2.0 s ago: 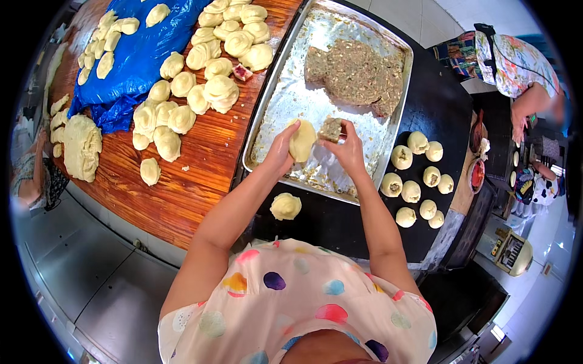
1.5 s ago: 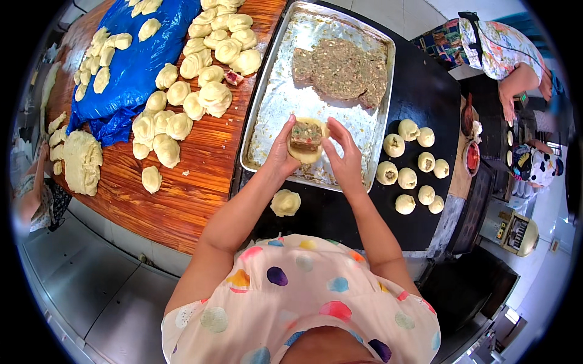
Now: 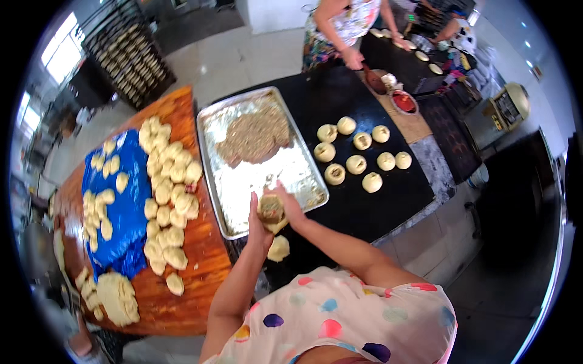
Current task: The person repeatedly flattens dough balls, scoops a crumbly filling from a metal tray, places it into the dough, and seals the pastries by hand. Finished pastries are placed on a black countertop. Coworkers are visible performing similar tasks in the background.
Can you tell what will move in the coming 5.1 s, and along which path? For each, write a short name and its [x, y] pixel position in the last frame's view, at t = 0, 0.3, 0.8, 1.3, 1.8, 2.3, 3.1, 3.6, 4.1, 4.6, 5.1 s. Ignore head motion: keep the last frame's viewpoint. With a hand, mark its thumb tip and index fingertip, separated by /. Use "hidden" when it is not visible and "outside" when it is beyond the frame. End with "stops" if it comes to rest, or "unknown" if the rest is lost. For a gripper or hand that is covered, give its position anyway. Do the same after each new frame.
pale dough piece for a bun: [271, 212] [278, 204] [291, 191] [285, 191] [289, 181] [281, 198] [282, 200] [280, 204] [279, 194] [279, 202] [287, 210]
lump of crumbly brown filling: [271, 209] [277, 203] [288, 191] [284, 194] [287, 181] [279, 199] [281, 200] [283, 200] [284, 191] [286, 200] hidden
left hand: [251, 195]/[273, 191] [265, 189]/[281, 192] [275, 177]/[290, 174] [268, 173]/[286, 175] [256, 170]/[276, 170] [258, 180]/[279, 184] [268, 184]/[279, 183] [267, 192]/[280, 186] [265, 167]/[272, 164] [277, 194]/[285, 179] [298, 202]/[297, 185]
right hand: [277, 185]/[267, 190] [281, 194]/[276, 191] [296, 172]/[290, 172] [287, 169]/[276, 171] [296, 162]/[285, 163] [290, 172]/[278, 170] [282, 184]/[276, 179] [289, 180]/[276, 186] [269, 208]/[280, 166] [278, 213]/[274, 173] [285, 218]/[277, 187]

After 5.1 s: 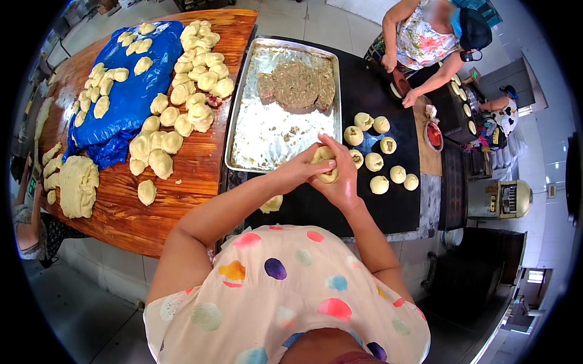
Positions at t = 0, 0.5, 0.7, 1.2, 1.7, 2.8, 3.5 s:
pale dough piece for a bun: [324, 165] [324, 165] [325, 163] [318, 154] [316, 159] [379, 168] [405, 147]
left hand: [334, 163]/[334, 148] [328, 140]/[334, 139] [329, 137]/[335, 138] [309, 125]/[330, 127] [311, 130]/[326, 136] [337, 163]/[335, 165] [259, 204]/[249, 204]
right hand: [310, 172]/[324, 138] [333, 143]/[330, 131] [335, 142]/[346, 120] [319, 147]/[322, 143] [325, 153]/[332, 127] [401, 158]/[385, 156] [399, 175]/[394, 171]

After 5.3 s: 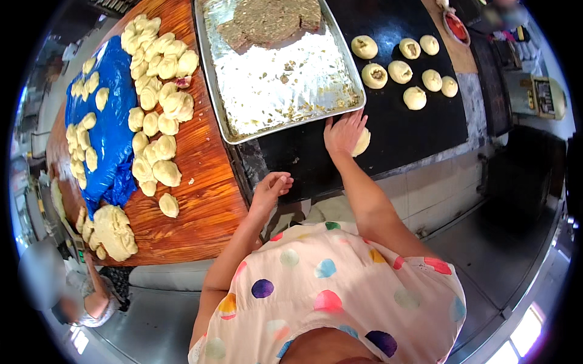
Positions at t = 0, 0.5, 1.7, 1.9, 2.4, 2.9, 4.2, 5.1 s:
pale dough piece for a bun: [359, 141] [345, 135] [257, 123] [260, 126] [262, 114] [263, 110] [227, 132] [206, 185]
lump of crumbly brown filling: hidden hidden [309, 27] [311, 31] [296, 68] [290, 72] [297, 74] [287, 87]
left hand: [286, 174]/[291, 173] [307, 171]/[309, 168] [241, 115]/[252, 111] [247, 119]/[255, 115] [254, 107]/[260, 105] [254, 102]/[262, 100] [218, 126]/[223, 120] [274, 68]/[291, 63]
right hand: [332, 116]/[354, 104] [351, 121]/[366, 110] [307, 35]/[320, 24] [312, 46]/[327, 32] [304, 80]/[302, 58] [295, 83]/[285, 63] [289, 77]/[290, 65] [275, 78]/[269, 63]

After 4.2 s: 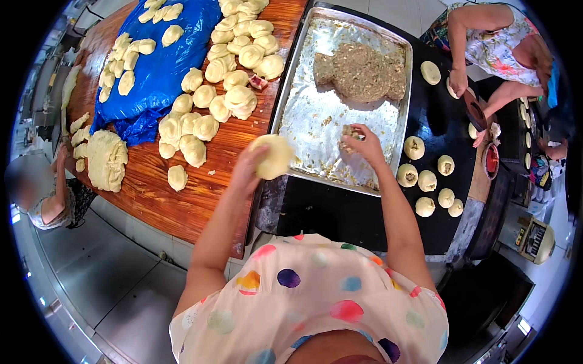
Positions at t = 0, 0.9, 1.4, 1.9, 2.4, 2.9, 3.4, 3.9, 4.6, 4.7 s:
pale dough piece for a bun: [271, 157] [224, 185] [224, 185] [224, 185] [224, 185] [224, 185] [224, 185] [224, 185] [260, 173] [293, 170]
lump of crumbly brown filling: [351, 138] [342, 152] [345, 147] [349, 142] [337, 140] [326, 138] [354, 141] [372, 159] [361, 170] [365, 168]
left hand: [267, 147]/[272, 142] [339, 127]/[354, 130] [330, 117]/[349, 124] [333, 116]/[349, 133] [329, 125]/[347, 135] [315, 113]/[333, 124] [340, 115]/[355, 125] [261, 160]/[255, 151] [263, 170]/[256, 160] [291, 165]/[286, 147]
right hand: [344, 138]/[350, 127] [342, 146]/[344, 127] [338, 136]/[341, 130] [359, 129]/[351, 127] [340, 143]/[340, 142] [375, 128]/[372, 123] [408, 134]/[384, 120] [377, 147]/[375, 146] [360, 161]/[366, 149] [351, 169]/[366, 151]

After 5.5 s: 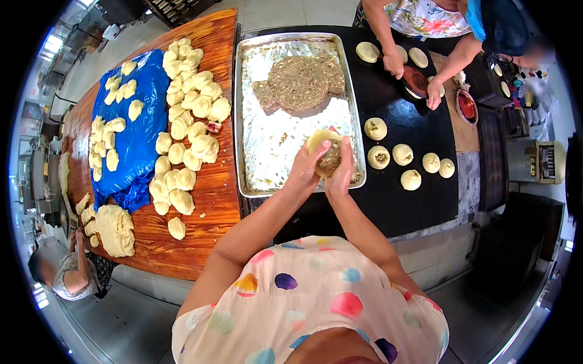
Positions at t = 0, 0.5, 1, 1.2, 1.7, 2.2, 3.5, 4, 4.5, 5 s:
pale dough piece for a bun: [324, 151] [317, 160] [320, 161] [316, 161] [309, 170] [307, 164] [323, 186] [311, 174] [323, 203] [338, 209]
lump of crumbly brown filling: [329, 157] [317, 161] [320, 160] [315, 160] [309, 166] hidden [325, 184] [316, 169] [323, 199] [340, 206]
left hand: [325, 141]/[329, 135] [301, 139]/[319, 141] [295, 130]/[315, 138] [299, 142]/[314, 141] [298, 137]/[318, 147] [290, 142]/[306, 141] [312, 170]/[324, 169] [298, 157]/[313, 154] [335, 204]/[339, 183] [339, 205]/[347, 190]
right hand: [345, 140]/[332, 132] [339, 135]/[322, 130] [337, 137]/[322, 142] [332, 138]/[319, 137] [322, 143]/[309, 142] [308, 157]/[308, 148] [337, 165]/[319, 170] [301, 189]/[316, 154] [315, 215]/[315, 178] [325, 218]/[330, 191]

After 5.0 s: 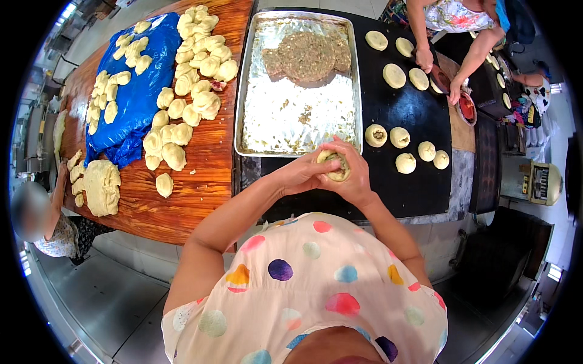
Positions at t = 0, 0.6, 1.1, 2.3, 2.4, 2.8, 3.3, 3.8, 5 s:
pale dough piece for a bun: [334, 165] [333, 157] [327, 148] [330, 152] [331, 154] [328, 163] [333, 162] [334, 165] [398, 87]
left hand: [336, 161]/[343, 152] [342, 126]/[339, 124] [307, 114]/[334, 122] [315, 122]/[335, 131] [316, 121]/[338, 134] [318, 134]/[333, 140] [324, 131]/[342, 134] [328, 131]/[344, 136] [281, 152]/[289, 155]
right hand: [319, 176]/[327, 146] [346, 132]/[335, 119] [321, 139]/[327, 131] [327, 147]/[333, 139] [322, 149]/[329, 139] [329, 150]/[332, 133] [338, 150]/[337, 137] [346, 146]/[334, 142] [333, 99]/[332, 97]

